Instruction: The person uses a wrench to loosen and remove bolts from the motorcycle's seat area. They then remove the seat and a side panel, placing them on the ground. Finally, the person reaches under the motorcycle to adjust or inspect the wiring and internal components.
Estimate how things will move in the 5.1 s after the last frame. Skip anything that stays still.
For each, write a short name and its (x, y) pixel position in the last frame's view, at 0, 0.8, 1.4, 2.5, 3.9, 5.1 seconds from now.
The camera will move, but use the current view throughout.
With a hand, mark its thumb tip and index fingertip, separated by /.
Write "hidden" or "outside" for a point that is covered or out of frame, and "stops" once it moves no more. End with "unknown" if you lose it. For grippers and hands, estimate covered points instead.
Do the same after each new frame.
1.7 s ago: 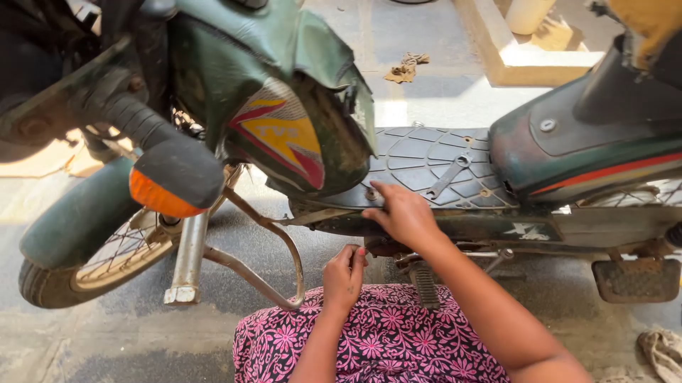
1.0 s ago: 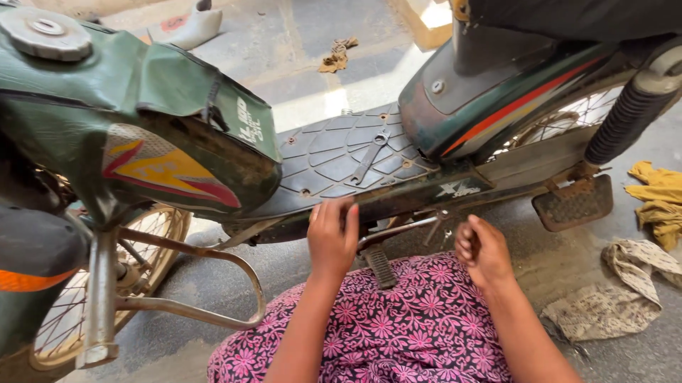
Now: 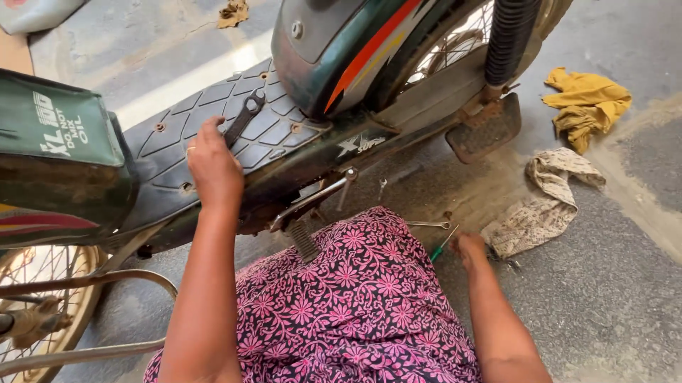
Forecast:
black wrench: (241, 121) (236, 266) (244, 256) (250, 252) (254, 252) (262, 252)
small metal bolt: (160, 128) (160, 128) hidden hidden (160, 124) (167, 141)
left hand: (219, 146)/(218, 119) (222, 272)/(227, 265) (234, 267)/(239, 262) (238, 266)/(245, 260) (242, 266)/(249, 260) (249, 266)/(257, 259)
right hand: (458, 230)/(454, 234) (316, 174)/(315, 165) (160, 135)/(170, 130) (176, 132)/(175, 129) (159, 126)/(161, 123) (172, 152)/(182, 149)

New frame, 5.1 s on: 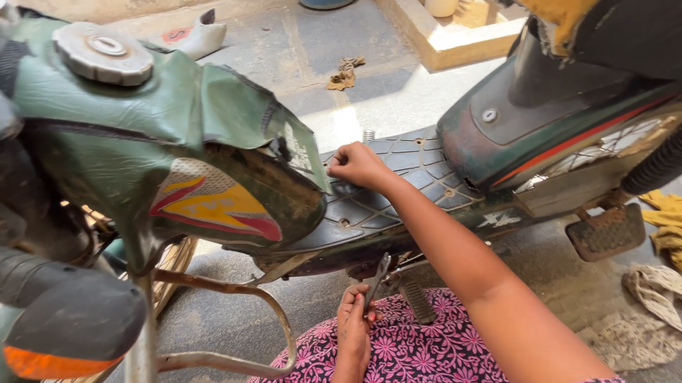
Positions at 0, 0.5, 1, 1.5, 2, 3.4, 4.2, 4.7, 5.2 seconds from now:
black wrench: (376, 282) (350, 290) (346, 315) (350, 342) (306, 350) (306, 366) (307, 362) (292, 371) outside
left hand: (360, 293)/(368, 288) (342, 300)/(346, 295) (338, 330)/(342, 321) (346, 357)/(352, 347) (310, 376)/(313, 363) outside outside/(316, 380) outside outside/(308, 381)
right hand: (332, 173)/(340, 173) (590, 333)/(584, 326) (549, 369)/(547, 364) (553, 375)/(549, 369) (548, 372)/(548, 369) (546, 358)/(550, 356) (547, 360)/(550, 352) (561, 379)/(560, 376) (539, 366)/(540, 343)

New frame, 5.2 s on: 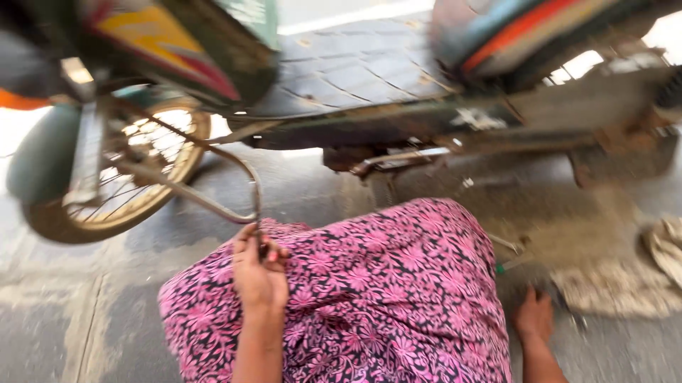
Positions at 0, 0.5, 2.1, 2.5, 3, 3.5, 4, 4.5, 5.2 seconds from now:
black wrench: (259, 232) (279, 215) hidden hidden hidden hidden hidden hidden hidden
grey patterned rubber footboard mat: (357, 69) (357, 69) (357, 69) (357, 69) (357, 69) (368, 82) (363, 74) (369, 74) (367, 67)
left hand: (248, 236)/(252, 227) (263, 233)/(269, 224) (242, 140)/(226, 129) (245, 146)/(233, 123) (225, 142)/(235, 129) (221, 146)/(232, 133) (228, 135)/(223, 131) (335, 137)/(341, 131) (341, 112)/(364, 120)
right hand: (520, 302)/(530, 283) (532, 289)/(545, 285) (536, 254)/(543, 255) (498, 120)/(504, 116) (478, 108)/(493, 115) (495, 111)/(497, 109) (488, 109)/(487, 109) (483, 102)/(483, 114) (469, 96)/(468, 114)

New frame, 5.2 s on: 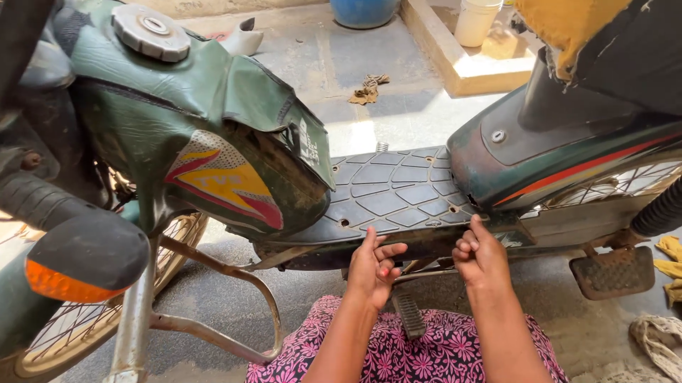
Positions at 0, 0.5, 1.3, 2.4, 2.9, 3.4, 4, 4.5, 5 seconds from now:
grey patterned rubber footboard mat: (390, 191) (389, 196) (385, 191) (392, 197) (393, 193) (397, 193) (401, 192) (413, 196) (411, 188)
left hand: (369, 232)/(386, 237) (373, 229)/(392, 235) (373, 218)/(388, 242) (331, 222)/(352, 245) (339, 214)/(359, 234) (317, 221)/(332, 234) (315, 222)/(331, 241) (320, 228)/(339, 248) (319, 224)/(339, 241)
right hand: (475, 218)/(476, 234) (445, 215)/(443, 231) (445, 213)/(448, 227) (397, 209)/(397, 221) (403, 201)/(404, 212) (399, 209)/(399, 218) (397, 207)/(396, 217) (359, 154)/(355, 154) (332, 151)/(336, 147)

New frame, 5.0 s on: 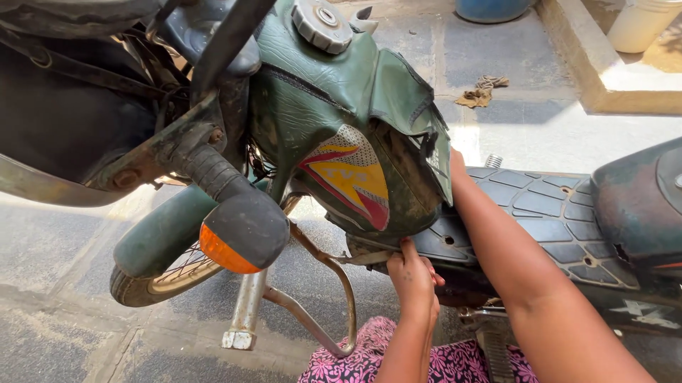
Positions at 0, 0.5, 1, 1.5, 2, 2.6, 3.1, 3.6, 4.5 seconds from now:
grey patterned rubber footboard mat: (517, 218) (511, 219) (487, 214) (470, 212) (462, 216) (465, 203) (484, 202) (491, 195) (493, 201)
left hand: (403, 237)/(422, 260) (401, 238)/(419, 259) (393, 234)/(407, 253) (406, 247)/(419, 263) (502, 265)/(515, 274) (507, 245)/(514, 289) (511, 245)/(521, 291) (484, 238)/(504, 283) (448, 235)/(461, 266)
right hand: (424, 155)/(429, 151) (435, 147)/(435, 145) (450, 156)/(462, 156) (463, 145)/(480, 164) (461, 156)/(479, 168) (455, 139)/(480, 160) (459, 122)/(480, 136) (465, 132)/(494, 147) (446, 143)/(468, 152)

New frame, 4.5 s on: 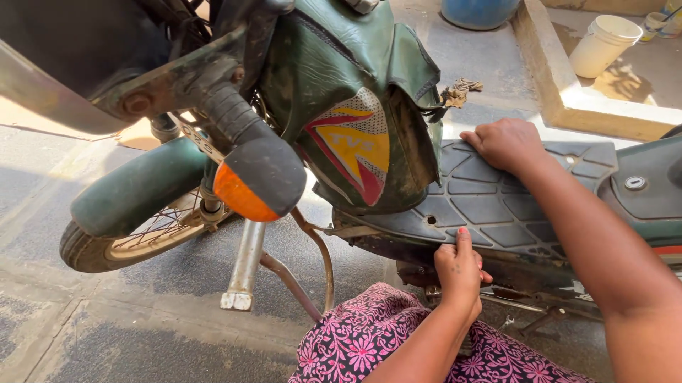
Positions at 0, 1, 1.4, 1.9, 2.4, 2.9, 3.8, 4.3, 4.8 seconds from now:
grey patterned rubber footboard mat: (506, 199) (507, 178) (509, 231) (517, 277) (518, 277) (531, 269) (543, 258) (534, 248) (545, 274)
left hand: (460, 228)/(472, 260) (435, 218)/(454, 247) (424, 229)/(441, 254) (422, 249)/(433, 275) (433, 262)/(449, 289) (411, 238)/(419, 263) (422, 232)/(426, 254) (419, 219)/(428, 246) (410, 231)/(414, 244)
right hand: (464, 137)/(481, 149) (459, 123)/(480, 131) (494, 153)/(511, 166) (532, 206)/(548, 223) (486, 320)/(486, 256) (534, 327)/(501, 289) (563, 315)/(520, 273) (579, 300)/(546, 262) (549, 329)/(512, 293)

